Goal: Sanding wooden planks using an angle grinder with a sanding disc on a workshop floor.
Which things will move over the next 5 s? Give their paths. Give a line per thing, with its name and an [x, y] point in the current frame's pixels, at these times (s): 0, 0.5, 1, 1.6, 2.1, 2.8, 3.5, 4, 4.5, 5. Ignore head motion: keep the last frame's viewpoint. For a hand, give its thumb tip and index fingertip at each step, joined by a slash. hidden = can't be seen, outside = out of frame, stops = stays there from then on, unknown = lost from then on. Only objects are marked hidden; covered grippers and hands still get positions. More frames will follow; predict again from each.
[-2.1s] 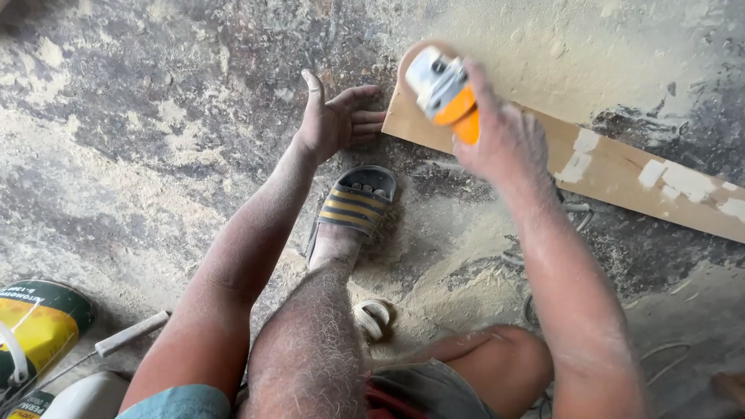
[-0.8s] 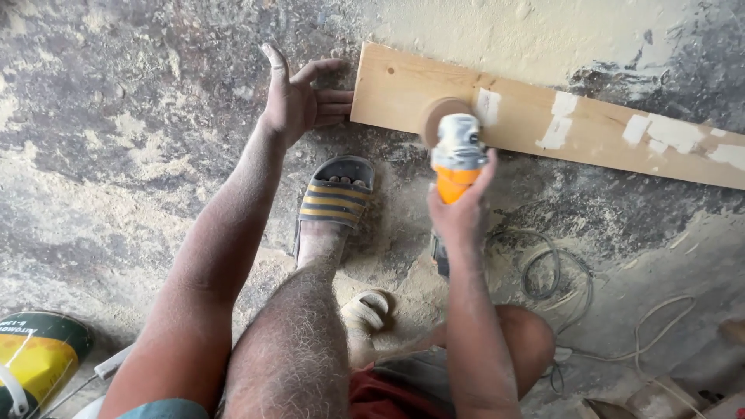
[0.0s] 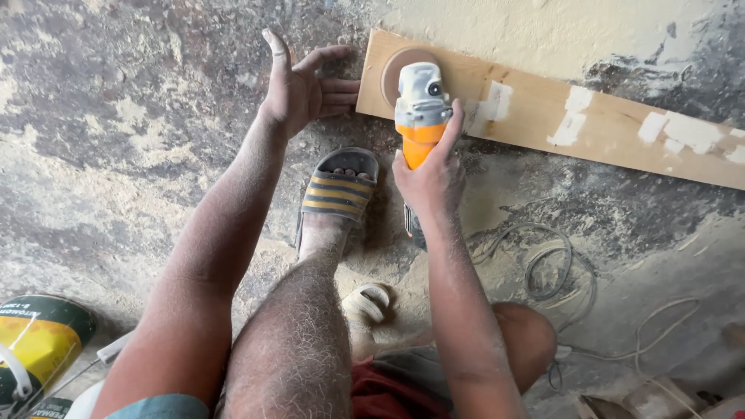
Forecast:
orange angle grinder with sanding disc: [421, 134] [416, 102] [405, 100] [492, 119] [428, 103] [422, 103] [407, 167] [470, 182] [509, 174] [527, 154]
left hand: [266, 40]/[350, 47] [264, 43]/[347, 49] [269, 43]/[351, 52] [275, 44]/[355, 53] [276, 45]/[351, 54] [277, 46]/[353, 54] [276, 45]/[354, 52] [278, 47]/[353, 52] [284, 48]/[357, 52] [288, 49]/[359, 54]
right hand: [407, 156]/[459, 104] [408, 123]/[452, 64] [397, 122]/[444, 63] [472, 139]/[539, 94] [421, 126]/[468, 69] [415, 128]/[465, 71] [403, 180]/[440, 135] [457, 196]/[509, 158] [489, 191]/[549, 158] [506, 177]/[574, 133]

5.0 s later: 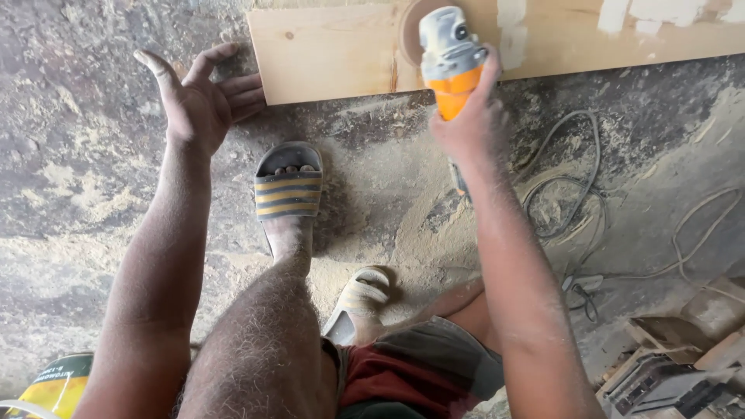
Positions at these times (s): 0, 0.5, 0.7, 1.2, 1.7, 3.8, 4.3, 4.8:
orange angle grinder with sanding disc: [455, 86] [455, 74] [389, 102] [451, 118] [372, 118] [376, 111] [432, 131] [428, 128]
left hand: [139, 65]/[236, 44] [139, 66]/[235, 46] [136, 64]/[232, 41] [164, 67]/[232, 50] [373, 191]/[371, 159] [397, 176]/[376, 148] [428, 198]/[415, 163] [427, 197]/[409, 168]
right hand: [444, 117]/[492, 46] [440, 105]/[491, 45] [390, 124]/[422, 62] [434, 141]/[482, 82] [370, 134]/[403, 76] unknown

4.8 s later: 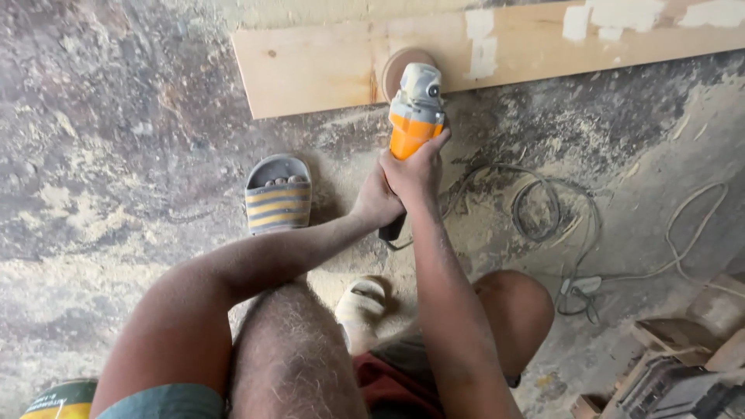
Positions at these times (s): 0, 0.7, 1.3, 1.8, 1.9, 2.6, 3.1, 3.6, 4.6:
orange angle grinder with sanding disc: [413, 132] [387, 141] [403, 109] [437, 99] [447, 87] [463, 74] [407, 101] [509, 133] [521, 110]
long pale wooden plank: [489, 47] [489, 47] [489, 47] [489, 47] [489, 47] [489, 47] [489, 47] [457, 53] [466, 53]
left hand: [417, 198]/[398, 171] [223, 112]/[215, 101] [224, 95]/[228, 87] [236, 99]/[234, 90] [235, 100]/[234, 90] [233, 101]/[235, 87] [227, 96]/[231, 87] [247, 101]/[234, 91] [251, 99]/[238, 93]
right hand: [389, 155]/[444, 128] [375, 156]/[414, 122] [388, 129]/[435, 86] [421, 122]/[477, 83] [428, 110]/[481, 71] [441, 97]/[462, 81] [401, 122]/[422, 99] [487, 151]/[512, 137] [500, 125]/[525, 114]

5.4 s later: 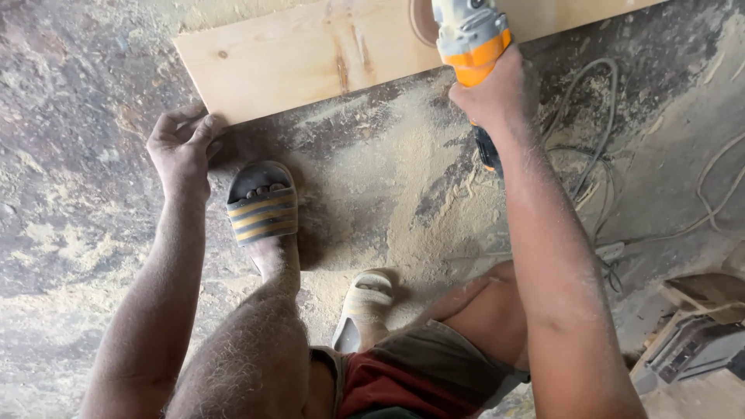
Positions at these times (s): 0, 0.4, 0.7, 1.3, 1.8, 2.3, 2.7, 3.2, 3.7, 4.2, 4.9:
orange angle grinder with sanding disc: [478, 61] [522, 49] [502, 36] [493, 39] [536, 24] [298, 103] [315, 148] [490, 102] [350, 158] [423, 136] [401, 126]
long pale wooden plank: [402, 38] [432, 27] [426, 32] [422, 31] [425, 27] [368, 18] [355, 26] [411, 32] [330, 60] [342, 52] [341, 68]
left hand: [207, 116]/[195, 112] [212, 118]/[199, 115] [212, 115]/[198, 113] [209, 117]/[195, 115] [210, 115]/[197, 112] [120, 114]/[189, 104] [94, 125]/[186, 99] [213, 107]/[191, 108] [63, 99]/[31, 83] [114, 69]/[53, 39] [116, 76]/[59, 44]
right hand: [465, 88]/[492, 54] [500, 79]/[530, 55] [479, 71]/[507, 44] [474, 73]/[502, 38] [506, 59]/[538, 35] [306, 126]/[319, 96] [318, 168]/[332, 129] [457, 121]/[485, 109] [342, 175]/[352, 158] [409, 155]/[430, 135] [390, 145]/[412, 119]

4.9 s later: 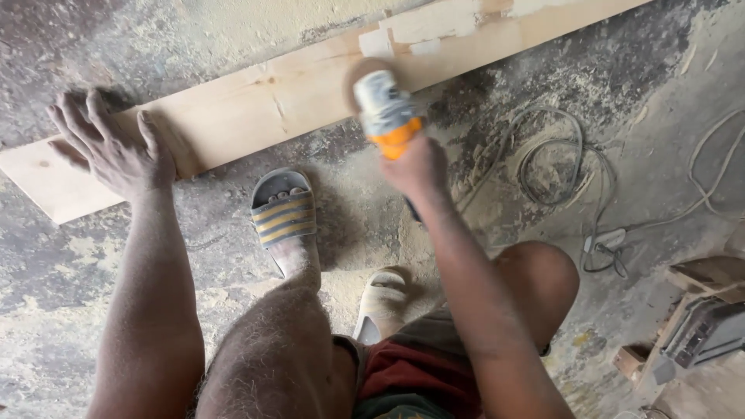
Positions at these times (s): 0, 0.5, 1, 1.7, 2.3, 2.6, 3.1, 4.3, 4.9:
orange angle grinder with sanding disc: [397, 136] [437, 114] [488, 82] [430, 106] [520, 81] [410, 105] [350, 94] [438, 76] [437, 87]
long pale wooden plank: [332, 79] [337, 74] [335, 81] [336, 78] [342, 81] [334, 85] [308, 95] [330, 86] [332, 81]
right hand: [388, 154]/[407, 129] [425, 137]/[445, 112] [466, 112]/[486, 91] [421, 132]/[438, 105] [494, 106]/[526, 89] [400, 132]/[412, 114] [352, 122]/[369, 85] [424, 110]/[442, 87] [428, 112]/[446, 84]

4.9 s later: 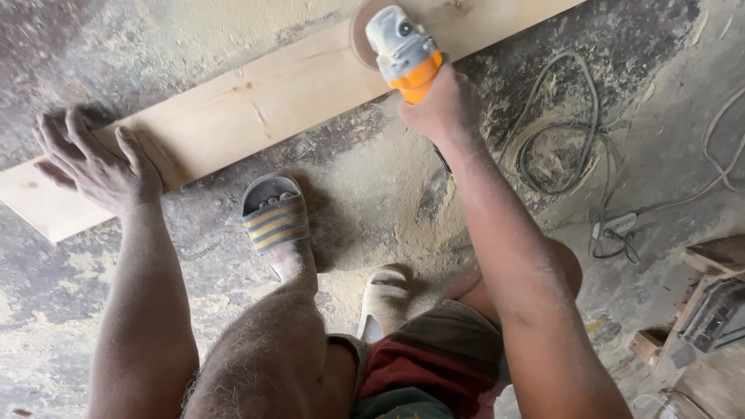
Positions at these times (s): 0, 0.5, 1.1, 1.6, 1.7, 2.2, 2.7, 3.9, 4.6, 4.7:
orange angle grinder with sanding disc: [418, 77] [485, 50] [364, 105] [459, 67] [476, 58] [300, 117] [422, 67] [476, 68] [472, 108] [459, 110]
long pale wooden plank: [314, 79] [315, 83] [292, 89] [313, 82] [314, 81] [322, 69] [314, 80] [297, 80] [300, 116] [269, 124]
left hand: [120, 131]/[76, 110] [118, 131]/[77, 110] [116, 131]/[73, 111] [120, 131]/[76, 110] [119, 130]/[76, 109] [119, 130]/[77, 110] [121, 127]/[80, 106] [195, 173]/[138, 116] [141, 241]/[77, 193] [103, 262]/[27, 219]
right hand: [412, 103]/[427, 73] [461, 81]/[488, 56] [365, 128]/[380, 92] [446, 99]/[472, 66] [459, 86]/[487, 62] [316, 138]/[323, 105] [414, 97]/[429, 73] [456, 100]/[471, 84] [450, 122]/[463, 95] [443, 128]/[452, 107]

